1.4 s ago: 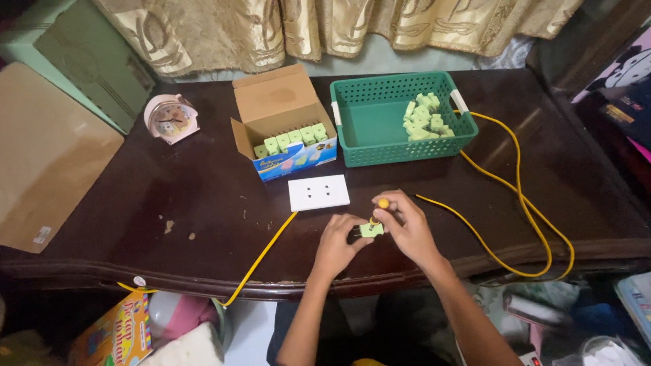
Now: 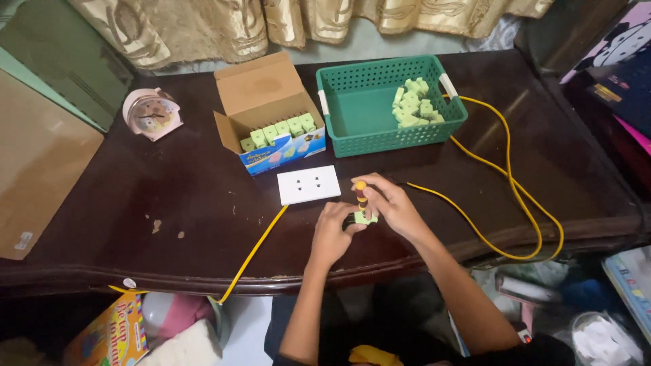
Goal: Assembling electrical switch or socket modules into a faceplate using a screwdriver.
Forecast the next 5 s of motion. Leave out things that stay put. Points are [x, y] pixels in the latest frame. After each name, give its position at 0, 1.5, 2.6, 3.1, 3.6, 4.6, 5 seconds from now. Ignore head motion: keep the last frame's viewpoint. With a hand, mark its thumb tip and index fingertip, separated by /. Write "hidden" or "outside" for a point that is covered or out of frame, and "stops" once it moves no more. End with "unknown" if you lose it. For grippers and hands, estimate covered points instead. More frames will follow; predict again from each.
yellow and maroon screwdriver: [362, 198] [368, 194] [366, 195] [366, 194] [371, 193] [379, 190] [374, 193]
left hand: [367, 226]/[361, 212] [365, 225]/[362, 211] [364, 225]/[361, 210] [364, 226]/[360, 210] [366, 224]/[360, 208] [364, 220]/[357, 198] [365, 221]/[356, 196]
right hand: [366, 188]/[354, 181] [378, 178]/[361, 168] [368, 188]/[359, 181] [373, 183]/[358, 177] [375, 182]/[364, 174] [381, 178]/[380, 171] [376, 183]/[374, 175]

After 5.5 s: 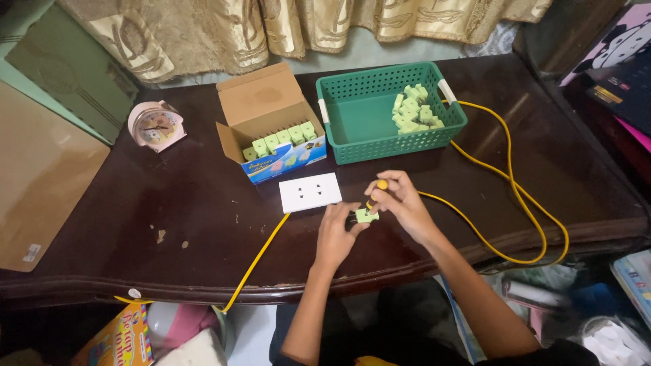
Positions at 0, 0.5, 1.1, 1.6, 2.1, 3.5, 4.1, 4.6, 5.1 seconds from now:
yellow and maroon screwdriver: [374, 197] [374, 199] [376, 197] [373, 197] [374, 197] [385, 188] [385, 191] [386, 191] [392, 196]
left hand: [367, 225]/[360, 208] [367, 226]/[359, 208] [367, 227]/[360, 205] [367, 227]/[360, 205] [368, 227]/[360, 206] [369, 228]/[363, 213] [371, 229]/[364, 219] [375, 219]/[358, 201] [353, 219]/[349, 219]
right hand: [376, 192]/[376, 174] [375, 191]/[374, 179] [378, 185]/[375, 180] [381, 185]/[371, 167] [385, 182]/[373, 175] [398, 178]/[397, 175] [401, 181]/[399, 180] [402, 181]/[399, 180] [394, 209]/[395, 189]

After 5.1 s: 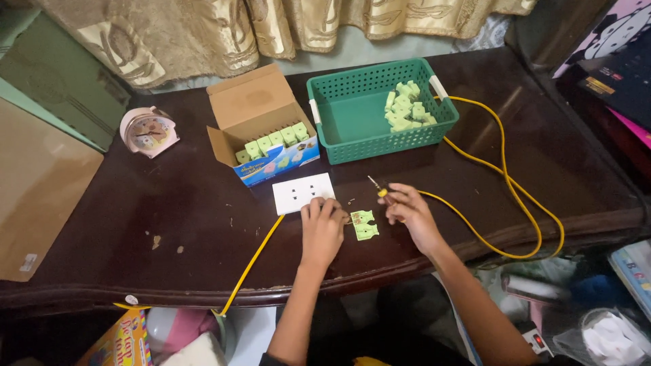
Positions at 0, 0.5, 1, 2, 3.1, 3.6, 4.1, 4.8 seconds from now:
yellow and maroon screwdriver: [387, 195] [374, 206] stops
small metal plug pin: [346, 216] [351, 201] stops
left hand: [348, 219]/[344, 219] [347, 207]/[346, 209] [349, 204]/[344, 196] [344, 204]/[341, 196] [349, 205]/[345, 197] [348, 206]/[345, 198] [347, 205]/[343, 198] [351, 208]/[348, 201]
right hand: [388, 209]/[390, 188] [375, 208]/[369, 204] [368, 212]/[363, 206] [367, 212]/[362, 206] [368, 211]/[366, 205] [367, 213]/[368, 202] [365, 213]/[367, 200] [371, 215]/[372, 203]

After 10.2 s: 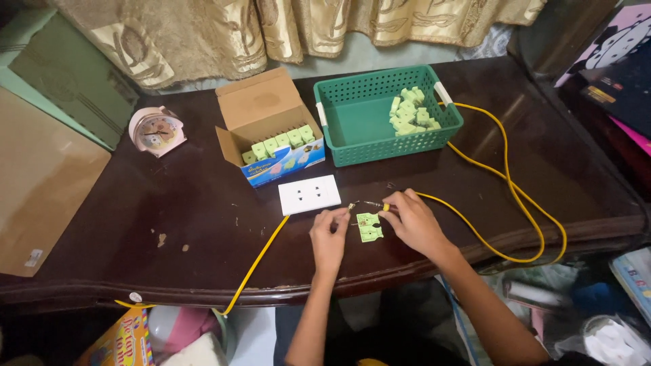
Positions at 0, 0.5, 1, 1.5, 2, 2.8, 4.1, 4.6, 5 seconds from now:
small metal plug pin: [358, 224] [358, 224] [361, 211] [357, 204] stops
left hand: [348, 217]/[348, 211] [355, 224]/[352, 224] [357, 214]/[355, 217] [358, 209]/[354, 201] [359, 214]/[356, 206] stops

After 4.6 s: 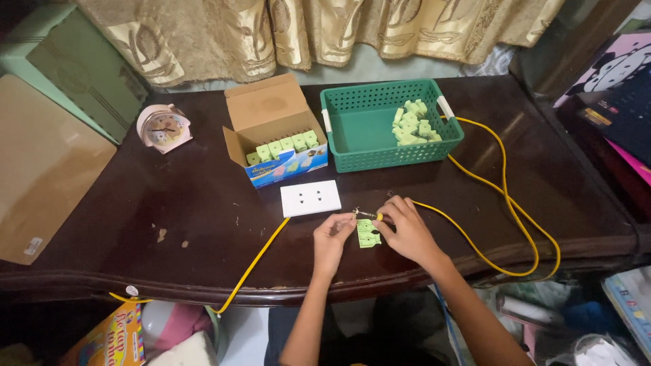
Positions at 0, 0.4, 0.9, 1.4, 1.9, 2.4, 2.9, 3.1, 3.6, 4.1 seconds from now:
yellow and maroon screwdriver: [378, 217] [379, 217] [380, 216] [380, 216] [381, 216] [381, 218] [382, 217] [382, 218] [414, 187] [418, 188]
right hand: [376, 223]/[379, 218] [373, 228]/[378, 213] [377, 226]/[380, 216] [376, 223]/[378, 217] [374, 221]/[378, 214] [377, 227]/[381, 217] [380, 224]/[379, 217] [378, 228]/[381, 218] [411, 192]/[416, 187] [414, 194]/[418, 192]

